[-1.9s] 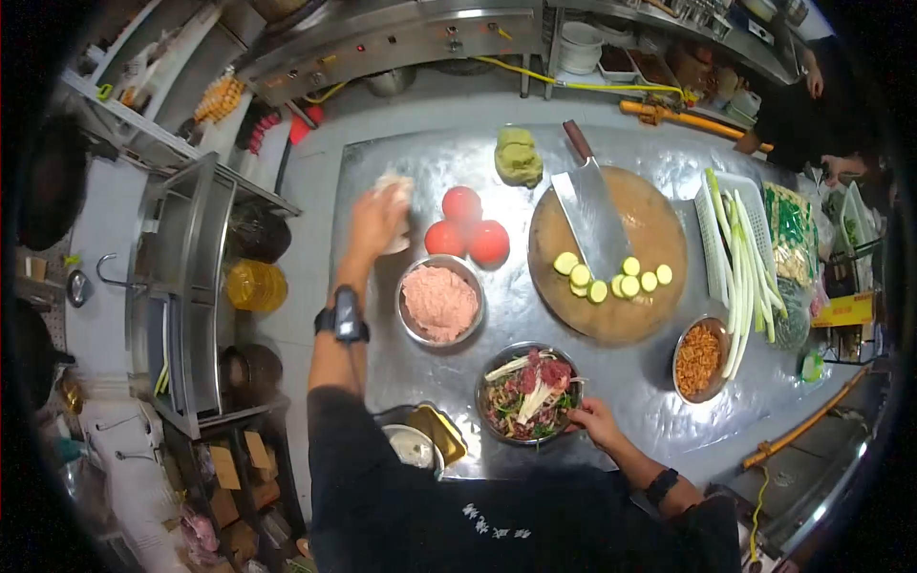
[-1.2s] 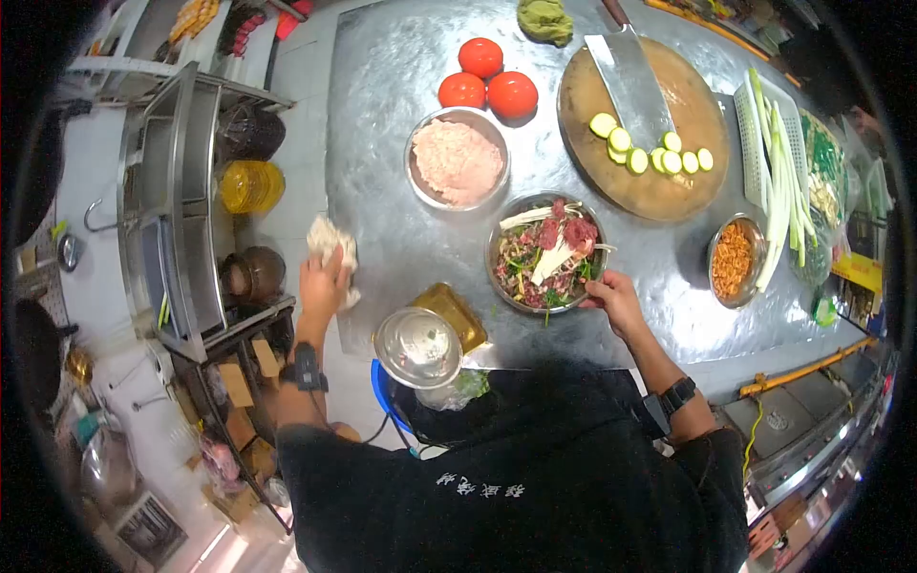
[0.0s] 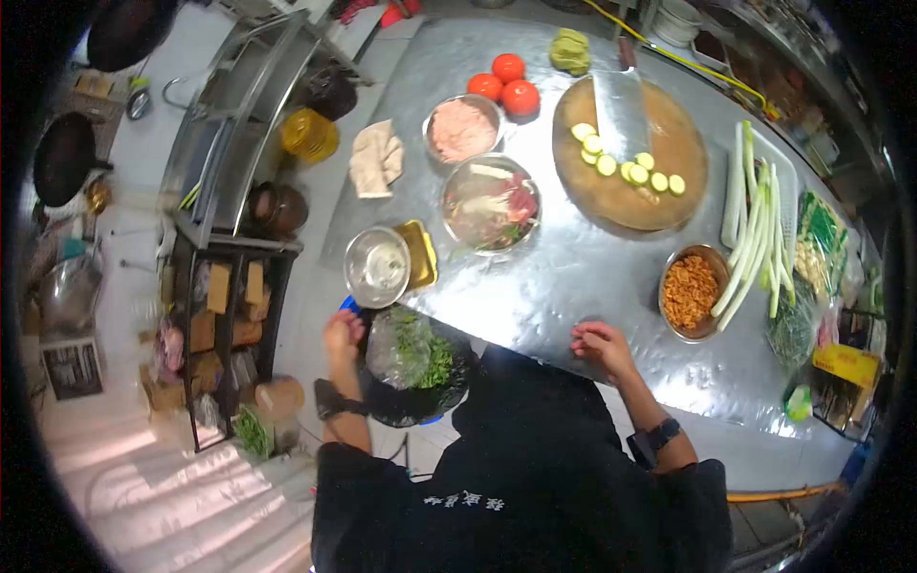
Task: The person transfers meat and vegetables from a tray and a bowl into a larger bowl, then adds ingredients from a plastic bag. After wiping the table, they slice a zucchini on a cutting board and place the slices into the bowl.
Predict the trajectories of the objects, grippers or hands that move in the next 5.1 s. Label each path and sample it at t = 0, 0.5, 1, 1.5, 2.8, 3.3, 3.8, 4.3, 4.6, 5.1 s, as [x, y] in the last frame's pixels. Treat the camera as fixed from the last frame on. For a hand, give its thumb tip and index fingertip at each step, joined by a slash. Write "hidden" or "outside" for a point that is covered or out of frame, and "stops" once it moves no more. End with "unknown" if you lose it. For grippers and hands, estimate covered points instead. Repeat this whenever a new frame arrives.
empty steel bowl: [377, 266] [380, 268] [420, 316] [720, 427] hidden hidden hidden hidden hidden hidden
gold rectangular tray: [415, 254] [421, 257] [476, 315] [724, 426] [826, 494] hidden hidden hidden hidden hidden
left hand: [344, 313]/[346, 309] [367, 307]/[361, 301] [379, 345]/[371, 342] [675, 455]/[677, 443] [843, 472]/[845, 470] unknown
right hand: [585, 335]/[578, 328] [570, 368]/[567, 360] [598, 422]/[595, 413] [660, 498]/[659, 492] [749, 521]/[749, 520] [783, 516]/[783, 515] [805, 512]/[805, 511] [821, 507]/[819, 507] [824, 503]/[824, 502] unknown

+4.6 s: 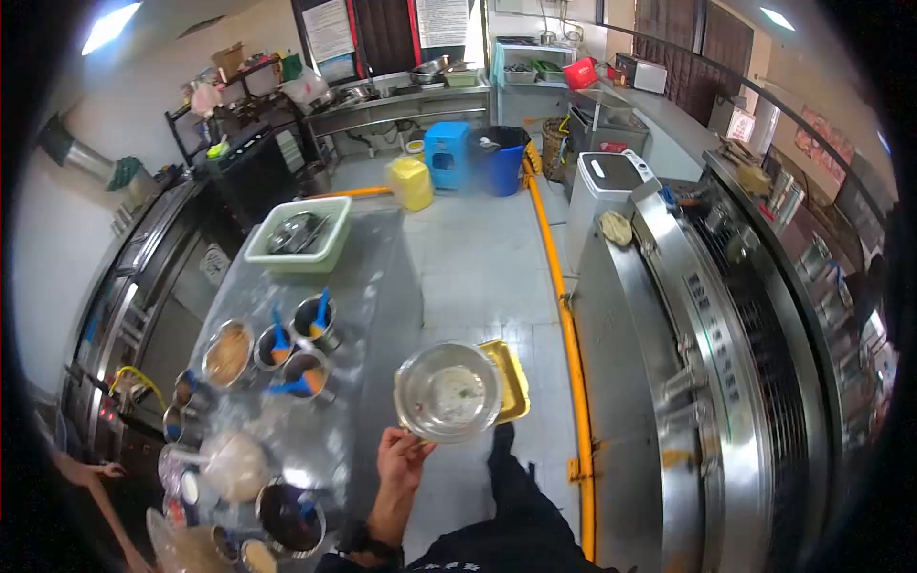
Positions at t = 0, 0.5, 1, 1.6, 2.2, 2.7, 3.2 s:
empty steel bowl: [449, 391] [418, 215] [426, 124] [436, 92] hidden hidden hidden
gold rectangular tray: [506, 381] [453, 207] [447, 123] [450, 90] hidden hidden hidden
left hand: [412, 432]/[404, 434] [403, 240]/[398, 241] [416, 135]/[413, 135] [429, 100]/[427, 101] [448, 97]/[448, 97] [492, 137]/[493, 139] [531, 193]/[532, 198]
right hand: [596, 543]/[592, 547] [557, 230]/[555, 232] [566, 272]/[564, 274] [518, 122]/[519, 123] [485, 139]/[488, 144] [479, 162]/[480, 168] [442, 223]/[442, 228]

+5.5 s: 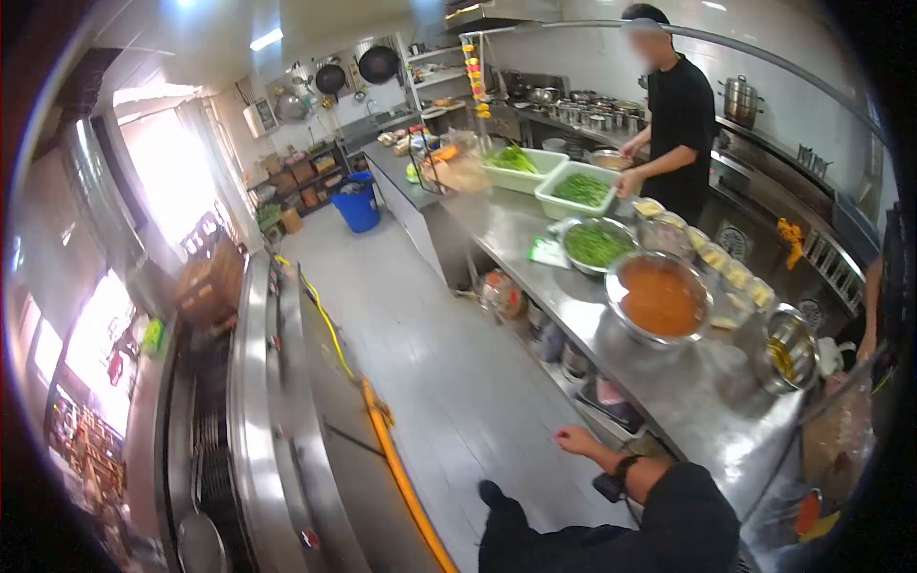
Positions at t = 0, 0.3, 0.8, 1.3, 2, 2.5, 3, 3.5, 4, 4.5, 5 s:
beige cloth: hidden hidden hidden hidden [387, 138] [387, 138] [387, 138] [387, 138] [387, 138] [386, 138] [364, 150]
steel bowl of orange food: hidden hidden hidden [402, 149] [402, 149] [402, 149] [403, 148] [394, 149] [364, 144] [342, 158] [345, 142]

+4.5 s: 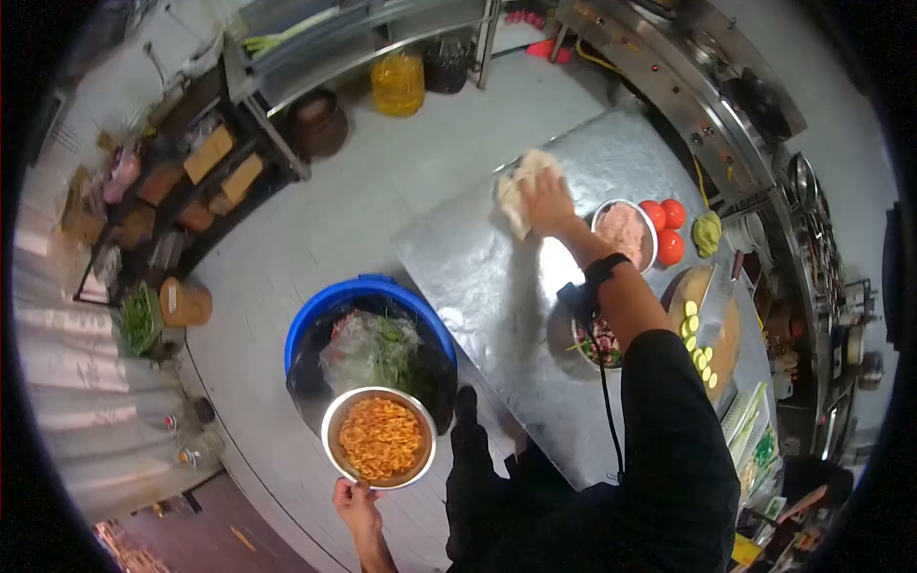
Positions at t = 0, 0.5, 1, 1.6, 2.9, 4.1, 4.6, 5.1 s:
beige cloth: [524, 189] [472, 352] [607, 412] [448, 381] [482, 322] stops
steel bowl of orange food: [378, 437] [341, 333] [501, 235] stops
cleaver: [719, 298] [719, 298] [719, 298] [719, 298] [756, 313] [716, 437] [637, 480] [642, 470]
left hand: [359, 477]/[357, 482] [315, 379]/[312, 378] [464, 266]/[460, 268] [451, 375]/[449, 366] [620, 363]/[626, 343] [597, 459]/[605, 450] [647, 462]/[659, 456] [651, 465]/[665, 456]
right hand: [529, 205]/[524, 176] [489, 375]/[498, 344] [601, 434]/[620, 418] [479, 441]/[471, 414] [788, 313]/[788, 312] [684, 484]/[682, 485] [619, 523]/[617, 523] [632, 513]/[626, 513]

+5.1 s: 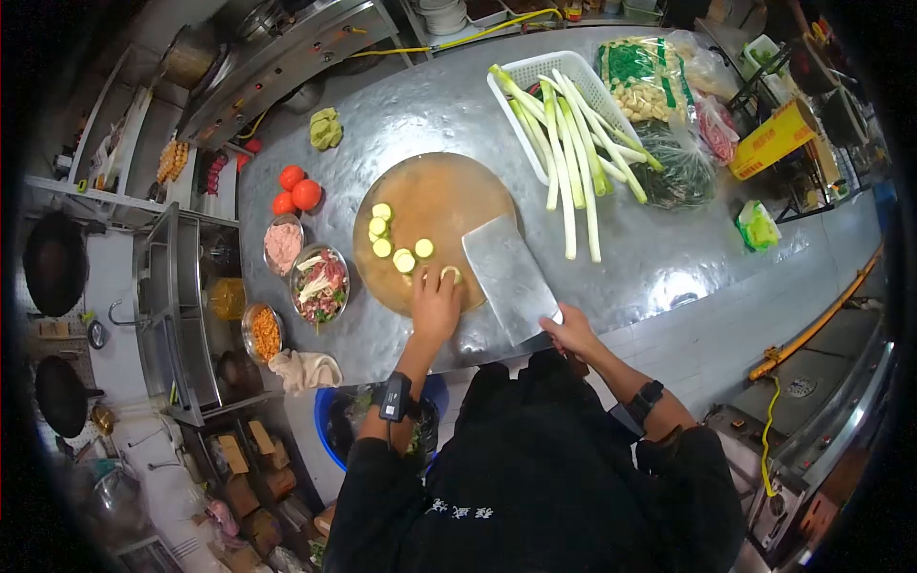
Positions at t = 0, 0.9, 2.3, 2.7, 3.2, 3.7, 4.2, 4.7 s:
cleaver: [510, 278] [493, 291] [500, 293] [493, 288] [488, 298] [512, 288] [414, 290] [330, 296]
zucchini slice: hidden hidden [481, 273] [472, 269] [473, 291] [501, 276] [408, 280] [372, 287]
zucchini slice: hidden hidden hidden hidden [447, 275] [486, 261] [387, 269] [300, 283]
left hand: [457, 292]/[453, 272] [462, 310]/[450, 277] [459, 308]/[451, 279] [461, 311]/[450, 278] [461, 313]/[448, 279] [459, 319]/[446, 287] [398, 308]/[382, 278] [342, 313]/[318, 285]
right hand: [540, 321]/[545, 323] [525, 333]/[535, 325] [538, 334]/[544, 335] [529, 332]/[543, 325] [520, 339]/[534, 329] [546, 330]/[557, 331] [464, 325]/[472, 321] [383, 314]/[392, 301]

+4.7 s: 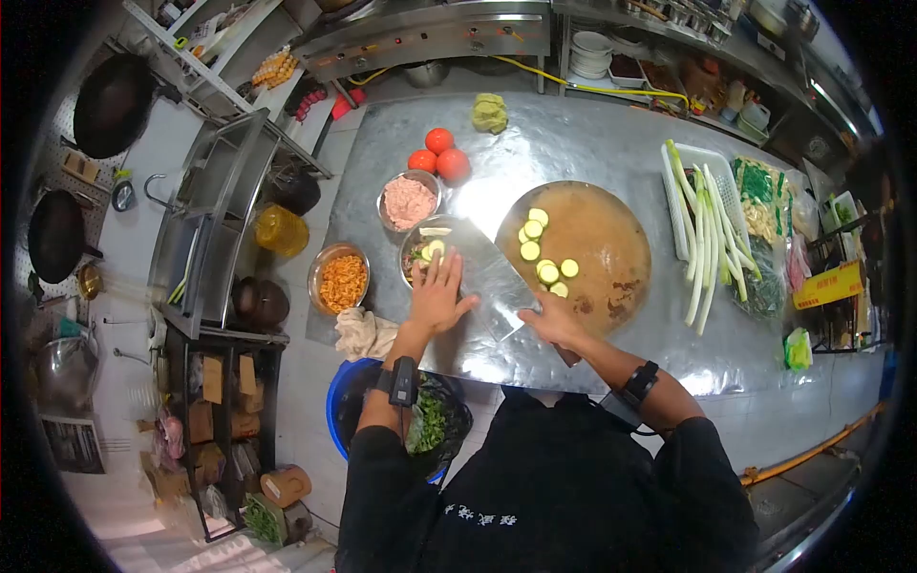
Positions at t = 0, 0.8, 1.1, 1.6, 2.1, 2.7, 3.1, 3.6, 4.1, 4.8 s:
cleaver: [480, 275] [626, 335] [625, 333] [624, 319] [617, 318] [600, 309] [624, 311] [621, 316] [613, 322] [604, 307]
zucchini slice: [515, 284] [452, 273] stops
zucchini slice: hidden hidden hidden hidden hidden hidden [612, 287] [609, 296] [599, 301] [600, 291]
zucchini slice: hidden hidden hidden hidden hidden hidden [612, 306] [609, 314] [599, 320] [603, 312]
left hand: [474, 297]/[457, 258] [560, 302]/[562, 287] [571, 293]/[587, 274] [581, 321]/[594, 287] [588, 342]/[590, 297] unknown
right hand: [523, 314]/[530, 305] [637, 379]/[641, 380] [638, 378]/[642, 377] [635, 363]/[637, 359] [628, 362]/[631, 356] [611, 353]/[618, 345] [631, 351]/[633, 352] [630, 359]/[632, 360] [620, 363]/[630, 361] [617, 348]/[621, 348]

